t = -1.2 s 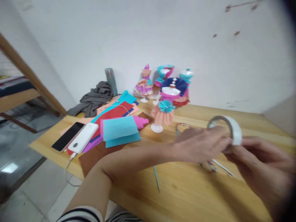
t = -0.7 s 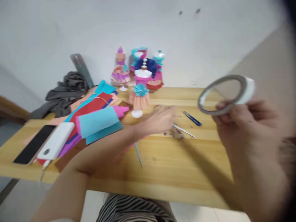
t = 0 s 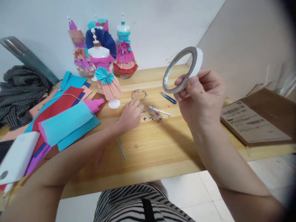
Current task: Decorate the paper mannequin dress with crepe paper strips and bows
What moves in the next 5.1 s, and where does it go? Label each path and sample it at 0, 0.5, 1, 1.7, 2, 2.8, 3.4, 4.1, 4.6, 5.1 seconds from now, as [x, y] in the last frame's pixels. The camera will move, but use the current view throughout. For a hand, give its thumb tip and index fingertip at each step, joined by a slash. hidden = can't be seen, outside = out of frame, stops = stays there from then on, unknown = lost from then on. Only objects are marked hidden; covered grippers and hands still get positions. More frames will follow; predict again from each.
white tape roll: [183, 70] [184, 73] [142, 105] [121, 110] [127, 107] [129, 121] [130, 114] [122, 116] [116, 115] [112, 119]
left hand: [142, 112]/[142, 110] [166, 134]/[152, 114] [124, 100]/[129, 103] [107, 102]/[112, 117] [118, 109]/[115, 121] [123, 107]/[119, 120] [114, 102]/[117, 119] [111, 118]/[119, 111] [112, 126]/[115, 127] [105, 128]/[106, 134]
right hand: [192, 76]/[194, 81] [191, 78]/[197, 84] [153, 107]/[151, 109] [145, 97]/[147, 92] [137, 104]/[139, 105] [125, 105]/[128, 109] [130, 120]/[139, 120] [124, 124]/[126, 127] [119, 125]/[121, 130] [114, 130]/[117, 130]

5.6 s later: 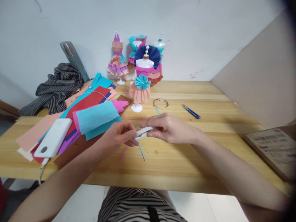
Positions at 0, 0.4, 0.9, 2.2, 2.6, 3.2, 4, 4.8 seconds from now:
white tape roll: [144, 131] [132, 124] [136, 122] [153, 117] [157, 116] [169, 116] [193, 105] [191, 106]
blue thread snips: [191, 112] [188, 110] [189, 111] [158, 134] [160, 132] [203, 113] hidden [211, 120]
left hand: [140, 130]/[134, 135] [128, 127]/[125, 133] [132, 125]/[129, 130] [151, 125]/[146, 130] [152, 124]/[150, 130] [158, 124]/[156, 129] [144, 126]/[141, 128] [141, 137]/[137, 141]
right hand: [146, 135]/[140, 133] [187, 113]/[190, 114] [191, 114]/[193, 114] [154, 128]/[153, 136] [156, 127]/[158, 135] [199, 115]/[200, 112] [199, 111]/[194, 108] [142, 135]/[144, 140]

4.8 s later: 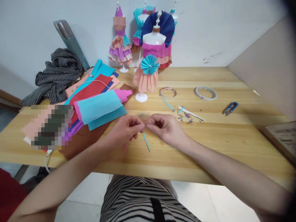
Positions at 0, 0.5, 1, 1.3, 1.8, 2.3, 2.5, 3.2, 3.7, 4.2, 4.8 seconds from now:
light blue crepe paper strip: [145, 139] [145, 139] [145, 139] [146, 133] [144, 131] [144, 130] [143, 129] [143, 123] [143, 123] [142, 122] [137, 121]
left hand: [146, 127]/[142, 131] [139, 128]/[138, 136] [135, 121]/[138, 123] [136, 121]/[137, 124] [135, 121]/[137, 124] [136, 120]/[141, 122] [133, 115]/[136, 108] [145, 127]/[144, 123] [145, 128]/[145, 123] [144, 126]/[142, 125] [140, 120]/[136, 122]
right hand: [147, 126]/[150, 130] [146, 127]/[148, 132] [147, 126]/[147, 131] [147, 126]/[146, 130] [147, 127]/[145, 131] [144, 127]/[147, 132] [143, 126]/[147, 129] [142, 125]/[144, 127] [142, 124]/[145, 127] [142, 125]/[144, 127] [148, 117]/[142, 123]

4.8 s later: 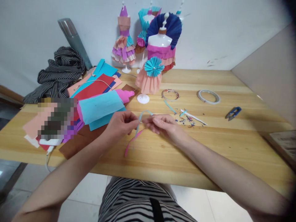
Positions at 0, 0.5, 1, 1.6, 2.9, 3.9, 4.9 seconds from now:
light blue crepe paper strip: [139, 124] [133, 120] [148, 108] [164, 98] [167, 102] [168, 100] [165, 104]
pink crepe paper strip: [138, 134] [141, 134] [167, 116] [166, 99] [166, 103] [171, 105] [164, 114]
left hand: [142, 123]/[138, 125] [136, 116]/[130, 117] [150, 103]/[146, 106] [168, 96]/[162, 99] [171, 97]/[166, 100] [171, 101]/[165, 104] [169, 111]/[163, 107]
right hand: [150, 120]/[144, 125] [154, 128]/[155, 132] [176, 111]/[177, 112] [174, 98]/[171, 102] [172, 94]/[174, 99] [172, 99]/[172, 101] [168, 102]/[171, 101]

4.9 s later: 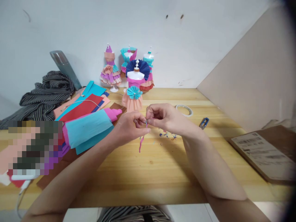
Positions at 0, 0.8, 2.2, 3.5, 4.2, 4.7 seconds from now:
light blue crepe paper strip: [145, 125] [144, 118] [145, 123] [137, 125] [143, 121] [141, 120]
pink crepe paper strip: [144, 134] [143, 129] [145, 125] [135, 134] [127, 146] [138, 130]
left hand: [150, 130]/[145, 127] [148, 122]/[144, 120] [138, 132]/[137, 133] [139, 129]/[135, 128] [135, 127]/[136, 131] [135, 121]/[141, 119]
right hand: [147, 123]/[150, 122] [144, 120]/[149, 117] [154, 113]/[156, 111] [143, 126]/[137, 120] [143, 123]/[140, 120] [146, 118]/[137, 109]

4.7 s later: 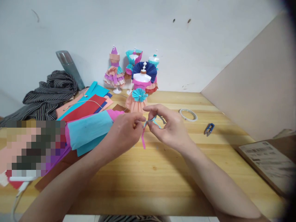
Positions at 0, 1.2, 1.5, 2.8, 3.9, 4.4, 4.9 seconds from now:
light blue crepe paper strip: [147, 123] [150, 117] [151, 117] [151, 120] [140, 126] [145, 111] [147, 108]
pink crepe paper strip: [143, 134] [148, 131] [149, 130] [145, 132] [141, 139] [141, 126] [143, 121]
left hand: [140, 124]/[147, 122] [146, 119]/[150, 118] [145, 120]/[149, 120] [145, 124]/[148, 127] [144, 129]/[141, 133] [145, 113]/[141, 119] [145, 111]/[141, 116]
right hand: [152, 122]/[144, 112] [150, 117]/[152, 104] [149, 118]/[150, 106] [146, 123]/[147, 112] [154, 123]/[147, 114] [155, 111]/[151, 107] [151, 112]/[145, 108]

